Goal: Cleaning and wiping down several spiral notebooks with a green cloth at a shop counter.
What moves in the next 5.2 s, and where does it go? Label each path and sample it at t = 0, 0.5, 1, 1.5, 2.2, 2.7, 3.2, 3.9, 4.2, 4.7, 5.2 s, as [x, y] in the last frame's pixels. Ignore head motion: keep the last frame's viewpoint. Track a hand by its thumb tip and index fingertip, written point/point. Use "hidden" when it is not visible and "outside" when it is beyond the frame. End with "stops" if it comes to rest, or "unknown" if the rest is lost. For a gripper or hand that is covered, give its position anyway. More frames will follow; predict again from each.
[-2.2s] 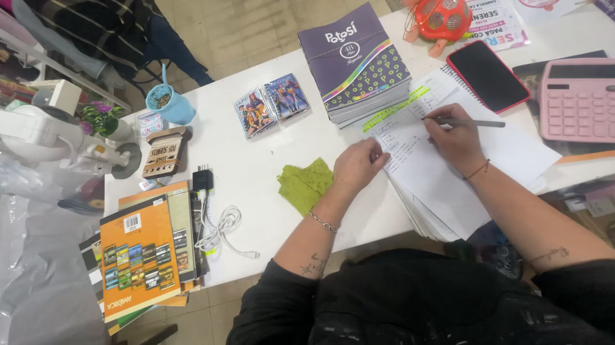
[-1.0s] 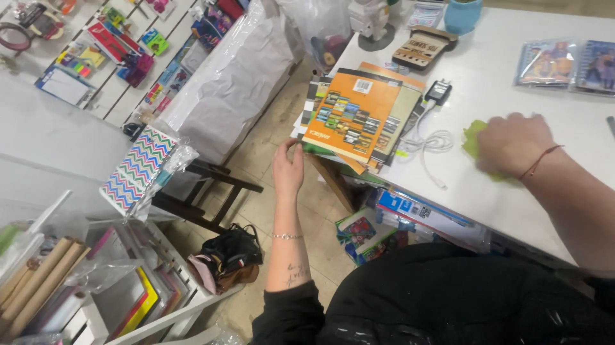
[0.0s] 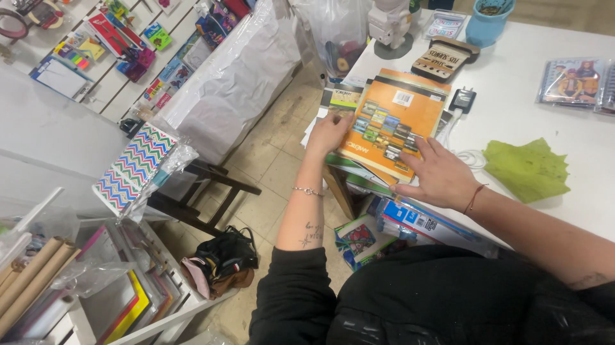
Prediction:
green cloth: [527, 170] [527, 170] [546, 186] outside outside outside outside [614, 191] [444, 205] [395, 200] [530, 234]
stack of orange notebooks: [392, 127] [386, 137] [408, 146] [565, 208] [527, 194] [515, 175] [548, 191] outside stops
green striped animal-eye notebook: [344, 98] [344, 98] [344, 98] [344, 98] [344, 98] [344, 98] [344, 98] [344, 98] [355, 136] [350, 136] [419, 100]
thin rubber band: hidden hidden hidden hidden [587, 137] [567, 121] [543, 127] stops
left hand: [349, 111]/[342, 122] [370, 138]/[369, 130] [372, 150]/[384, 134] [507, 198]/[516, 164] [467, 186]/[474, 157] [456, 172]/[458, 151] [480, 184]/[481, 165] [453, 175]/[444, 150] [327, 151]/[299, 142] [326, 149]/[307, 139] [375, 127]/[368, 110]
right hand: [395, 187]/[404, 154] [414, 200]/[409, 170] [543, 205]/[542, 192] outside outside [586, 124]/[589, 122] [600, 250]/outside [563, 198]/[567, 184] [413, 185]/[414, 178] [371, 185]/[377, 172] [467, 208]/[454, 209]

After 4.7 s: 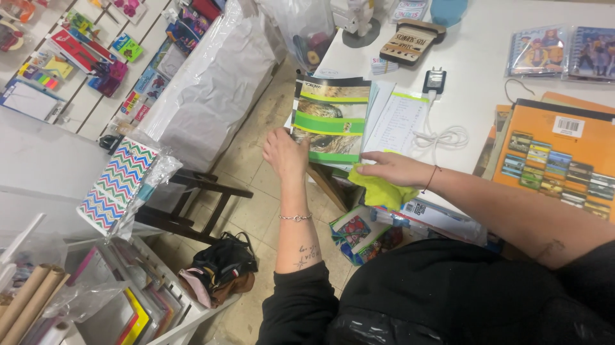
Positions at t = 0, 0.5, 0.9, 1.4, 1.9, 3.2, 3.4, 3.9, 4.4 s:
green cloth: [382, 187] [527, 213] outside outside outside outside outside outside outside
green striped animal-eye notebook: [331, 123] [391, 76] [563, 128] [555, 154] [579, 159] [562, 152] [555, 157] [557, 161] [543, 159]
left hand: [308, 140]/[287, 132] [354, 111]/[345, 93] [505, 135]/[502, 120] [508, 157]/[497, 139] [554, 234]/[555, 216] [529, 230]/[521, 200] [534, 238]/[519, 196] [522, 210]/[541, 199] [510, 212]/[517, 226]
right hand: [360, 171]/[364, 156] [458, 182]/[446, 184] outside outside [542, 206]/[524, 176] [513, 189]/[491, 158] [533, 223]/[503, 205] outside [550, 221]/[523, 197]

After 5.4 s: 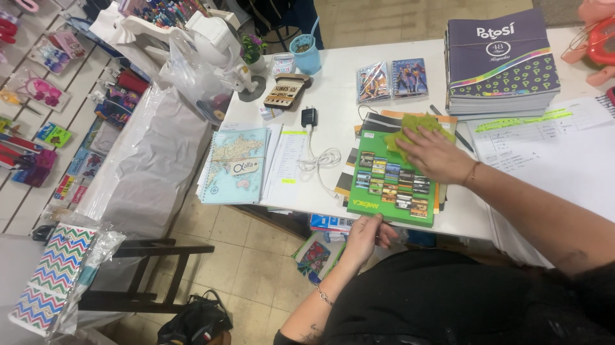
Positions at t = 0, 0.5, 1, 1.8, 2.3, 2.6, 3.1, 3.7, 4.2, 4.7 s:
green cloth: [415, 134] [368, 147] [396, 195] outside outside [386, 192] [367, 123] [402, 127] [389, 179] [356, 147]
green striped animal-eye notebook: [392, 176] [394, 175] [392, 163] [585, 163] [568, 180] stops
grey striped owl notebook: [347, 174] [347, 174] [347, 174] [347, 174] [347, 174] [397, 161] [367, 169] [364, 158] [368, 149] [370, 147]
left hand: [378, 213]/[393, 234] [377, 213]/[392, 234] [367, 208]/[380, 229] [475, 220]/[487, 218] [438, 226]/[436, 216] [393, 222]/[387, 211] [373, 224]/[379, 207] [370, 216]/[379, 204] [340, 179]/[336, 166] [336, 176]/[334, 159]
right hand: [406, 163]/[394, 142] [363, 175]/[348, 159] [396, 235]/[379, 204] outside outside [396, 215]/[379, 186] [359, 142]/[355, 122] [393, 145]/[395, 121] [384, 207]/[378, 178] [347, 170]/[346, 146]

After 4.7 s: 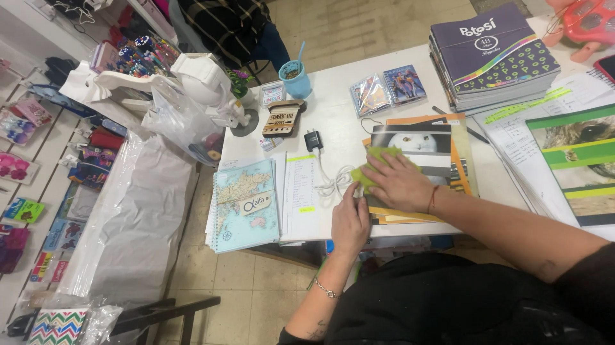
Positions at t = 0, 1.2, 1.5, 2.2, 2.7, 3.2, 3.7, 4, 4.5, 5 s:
green cloth: [375, 166] [419, 143] [418, 128] [368, 167] [427, 146] [479, 170] [455, 163] [395, 186] [453, 177] [498, 201]
grey striped owl notebook: [411, 165] [411, 173] [410, 172] [413, 164] [406, 172] [384, 140] [436, 193] [447, 188] [440, 191] [449, 188]
left hand: [364, 199]/[358, 182] [366, 200]/[362, 185] [366, 200]/[361, 186] [368, 200]/[354, 182] [369, 200]/[357, 183] [344, 184]/[333, 177] [408, 240]/[411, 229] [406, 240]/[407, 230] [413, 236]/[412, 226] [420, 216]/[419, 203]
right hand: [371, 191]/[363, 167] [418, 162]/[409, 139] [414, 148]/[411, 124] [369, 189]/[357, 169] [420, 164]/[423, 141] [492, 171]/[475, 163] [464, 185]/[454, 161] [396, 210]/[380, 190] [440, 209]/[432, 181] [517, 220]/[497, 197]

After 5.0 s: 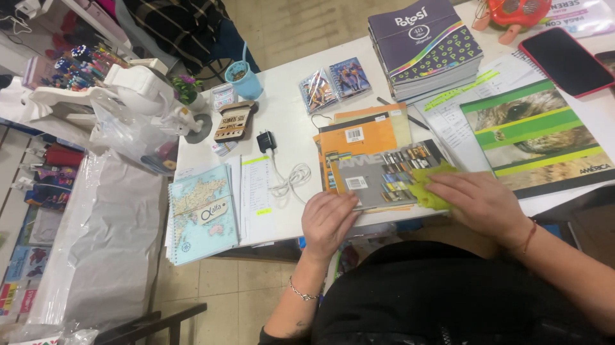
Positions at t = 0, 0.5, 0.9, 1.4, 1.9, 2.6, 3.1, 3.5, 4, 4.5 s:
green cloth: [431, 187] outside [613, 144] outside [594, 143] [373, 176] [356, 195] stops
grey striped owl notebook: [396, 177] [531, 126] [518, 142] [513, 146] stops
left hand: [358, 210]/[353, 198] [475, 216]/[477, 207] [522, 226]/[520, 198] [528, 229]/[519, 200] [499, 228]/[493, 200] [360, 228]/[347, 202] [354, 225]/[339, 211] [354, 225]/[341, 208] [353, 225]/[341, 204] [354, 225]/[342, 202]
right hand: [450, 203]/[429, 183] [607, 140]/[610, 126] [602, 153]/outside outside/[614, 131] [591, 144]/[597, 120] [383, 187]/[368, 165] [363, 223]/[348, 196] stops

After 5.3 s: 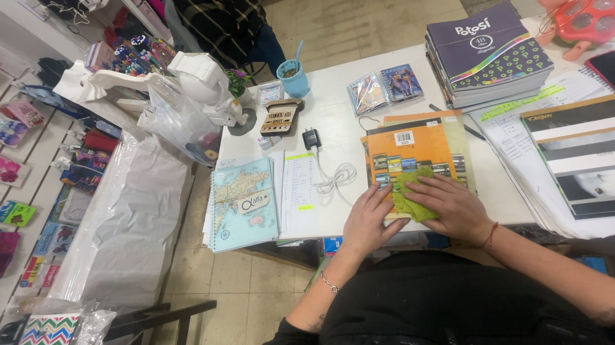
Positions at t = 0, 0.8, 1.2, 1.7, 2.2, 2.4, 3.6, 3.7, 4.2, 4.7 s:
green cloth: [412, 194] [412, 193] [412, 193] [412, 192] [413, 193] [412, 194] [412, 194] [413, 194] [393, 180] [403, 140]
left hand: [406, 221]/[395, 196] [406, 221]/[395, 196] [406, 221]/[396, 196] [407, 221]/[395, 198] [406, 221]/[396, 198] [406, 221]/[396, 197] [407, 221]/[396, 199] [407, 221]/[396, 201] [406, 222]/[375, 182] [404, 220]/[369, 175]
right hand: [419, 221]/[405, 192] [419, 221]/[405, 192] [419, 221]/[405, 193] [419, 221]/[405, 193] [419, 222]/[405, 193] [419, 221]/[406, 193] [420, 223]/[406, 194] [421, 223]/[407, 194] [394, 208]/[384, 178] [398, 165]/[396, 139]

